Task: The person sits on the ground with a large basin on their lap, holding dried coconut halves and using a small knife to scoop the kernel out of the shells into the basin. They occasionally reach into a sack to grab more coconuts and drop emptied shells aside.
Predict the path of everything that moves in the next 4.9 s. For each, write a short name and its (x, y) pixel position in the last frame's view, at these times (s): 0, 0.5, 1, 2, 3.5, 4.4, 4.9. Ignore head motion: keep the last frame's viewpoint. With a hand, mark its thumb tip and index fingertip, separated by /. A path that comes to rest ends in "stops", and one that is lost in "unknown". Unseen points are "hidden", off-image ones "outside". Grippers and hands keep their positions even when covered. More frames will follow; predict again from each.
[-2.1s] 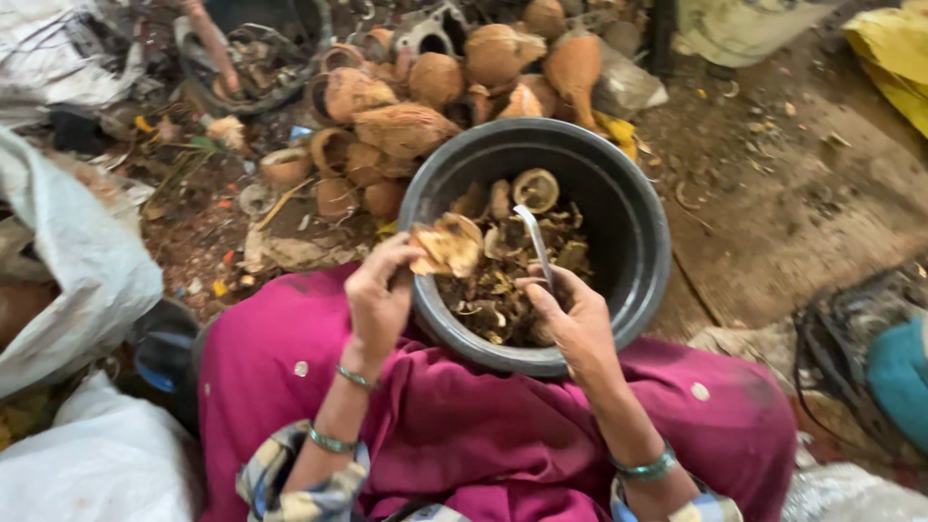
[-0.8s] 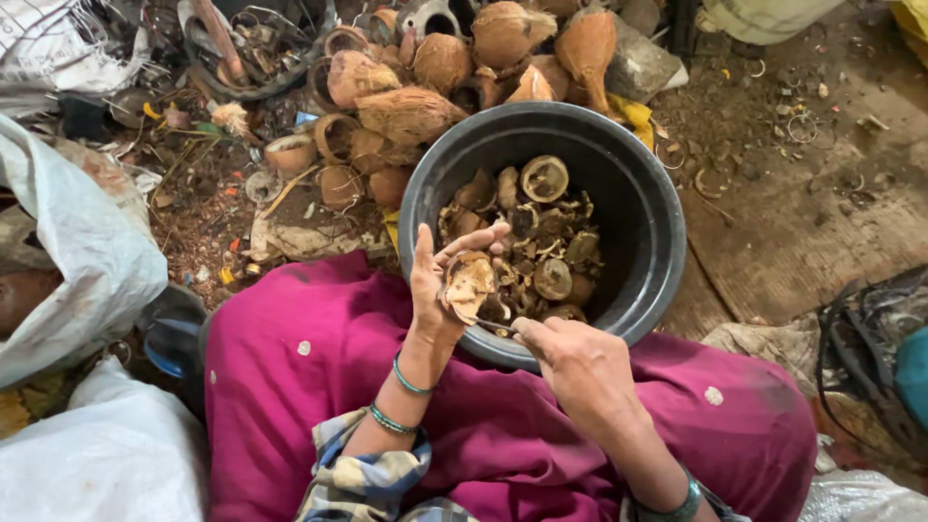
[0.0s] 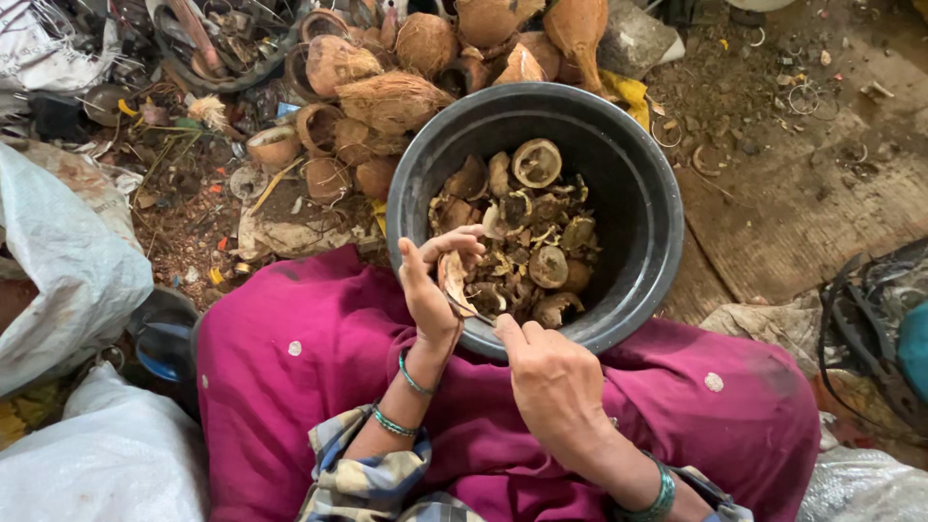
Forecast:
small metal knife: (480, 316) (477, 313) (473, 310) (494, 285) (521, 273) (503, 294) (503, 297)
hollow brown coconut shell with jagged opening: (326, 178) (326, 178) (326, 178) (326, 178) (326, 178) (337, 178) (340, 201)
left hand: (398, 244)/(470, 242) (410, 224)/(449, 248) (406, 233)/(439, 250) (432, 230)/(438, 221) outside (338, 176)/(328, 180) (358, 221)/(347, 206)
right hand: (518, 345)/(505, 326) (517, 341)/(502, 309) (512, 333)/(496, 315) (518, 310)/(527, 316) (544, 292)/(553, 284) (523, 313)/(535, 305) (521, 314)/(533, 307)

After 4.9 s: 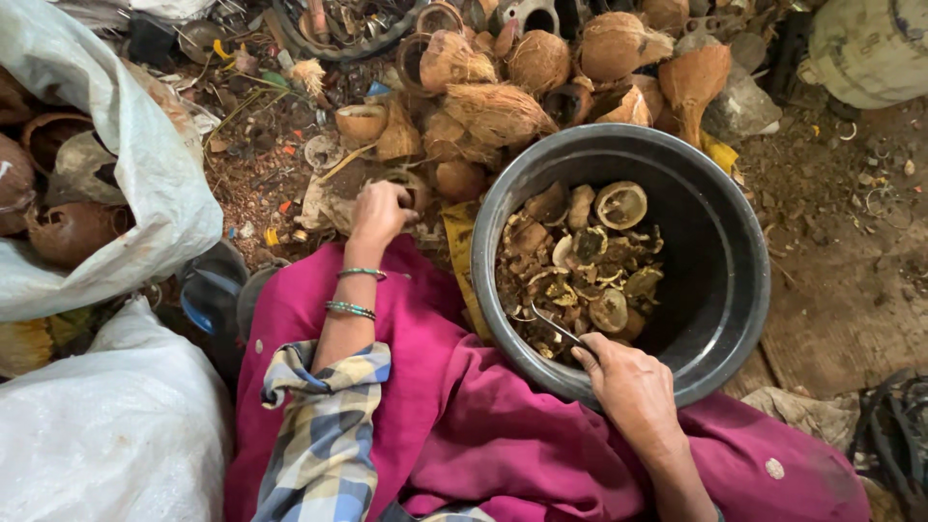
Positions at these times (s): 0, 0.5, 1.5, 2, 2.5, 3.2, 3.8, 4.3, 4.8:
small metal knife: (558, 329) (558, 330) (582, 292) (700, 273) (616, 302) (561, 348) (572, 338) stops
hollow brown coconut shell with jagged opening: (406, 191) (402, 185) (492, 253) (646, 294) (564, 309) (532, 282) (531, 284) (524, 278) (528, 285)
left hand: (418, 215)/(411, 198) (364, 159)/(360, 155) (454, 239)/(449, 222) (598, 273)/(606, 255) (543, 235)/(597, 261) (517, 236)/(544, 236) (518, 239)/(542, 241) (505, 218)/(533, 233) (511, 222)/(542, 241)
right hand: (576, 351)/(586, 347) (575, 353)/(586, 346) (579, 337)/(572, 314) (665, 308)/(669, 285) (617, 335)/(644, 299) (603, 384)/(582, 357) (587, 381)/(576, 347) (608, 372)/(594, 354) (584, 379)/(571, 352)

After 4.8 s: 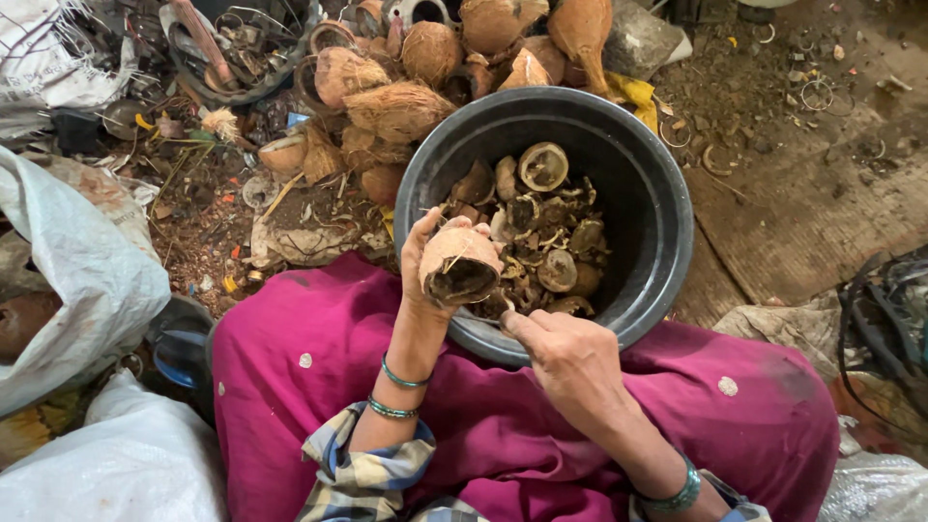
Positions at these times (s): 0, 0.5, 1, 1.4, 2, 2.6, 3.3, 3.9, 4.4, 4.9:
small metal knife: (506, 304) (505, 305) (486, 297) (493, 297) (505, 304) (518, 311) (510, 314) (501, 303) stops
hollow brown coconut shell with jagged opening: (460, 267) (467, 271) (473, 254) (470, 252) (497, 259) (458, 257) (479, 278) (474, 260) stops
left hand: (432, 211)/(462, 221) (441, 212)/(474, 229) (437, 206)/(471, 215) (433, 211)/(459, 214) (484, 225)/(489, 222) (422, 200)/(461, 214) (474, 215)/(498, 244) (444, 200)/(483, 220) stops
right hand: (528, 342)/(509, 320) (530, 344)/(507, 316) (523, 321)/(507, 309) (528, 326)/(512, 302) (539, 317)/(536, 308) (560, 334)/(551, 327) (529, 351)/(523, 319) (528, 334)/(511, 305) (539, 332)/(519, 319) (515, 336)/(506, 305)

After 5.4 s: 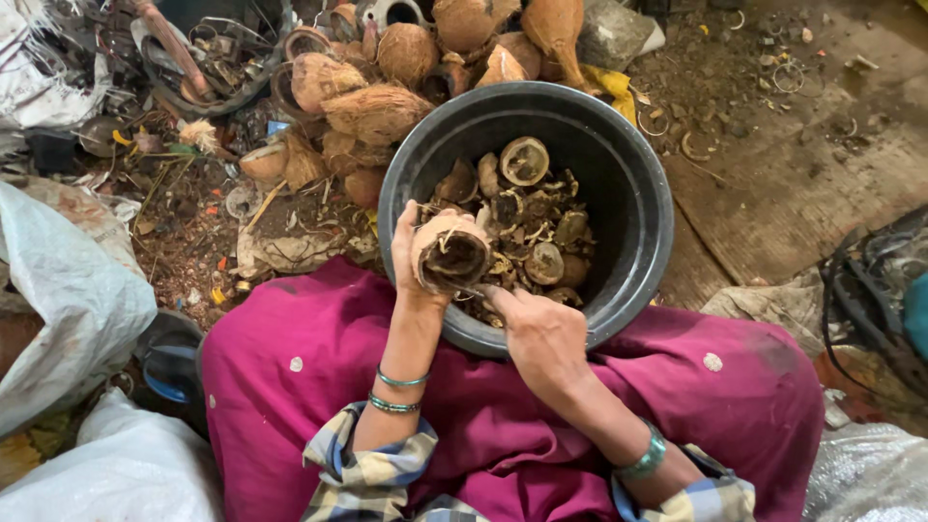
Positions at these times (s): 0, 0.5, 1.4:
small metal knife: (464, 287) (497, 297) (487, 298)
hollow brown coconut shell with jagged opening: (451, 252) (471, 265) (472, 264)
left hand: (407, 204)/(450, 212) (435, 207)/(473, 226) (427, 207)/(478, 227)
right hand: (509, 308)/(487, 291) (520, 323)/(510, 304) (516, 317)/(500, 302)

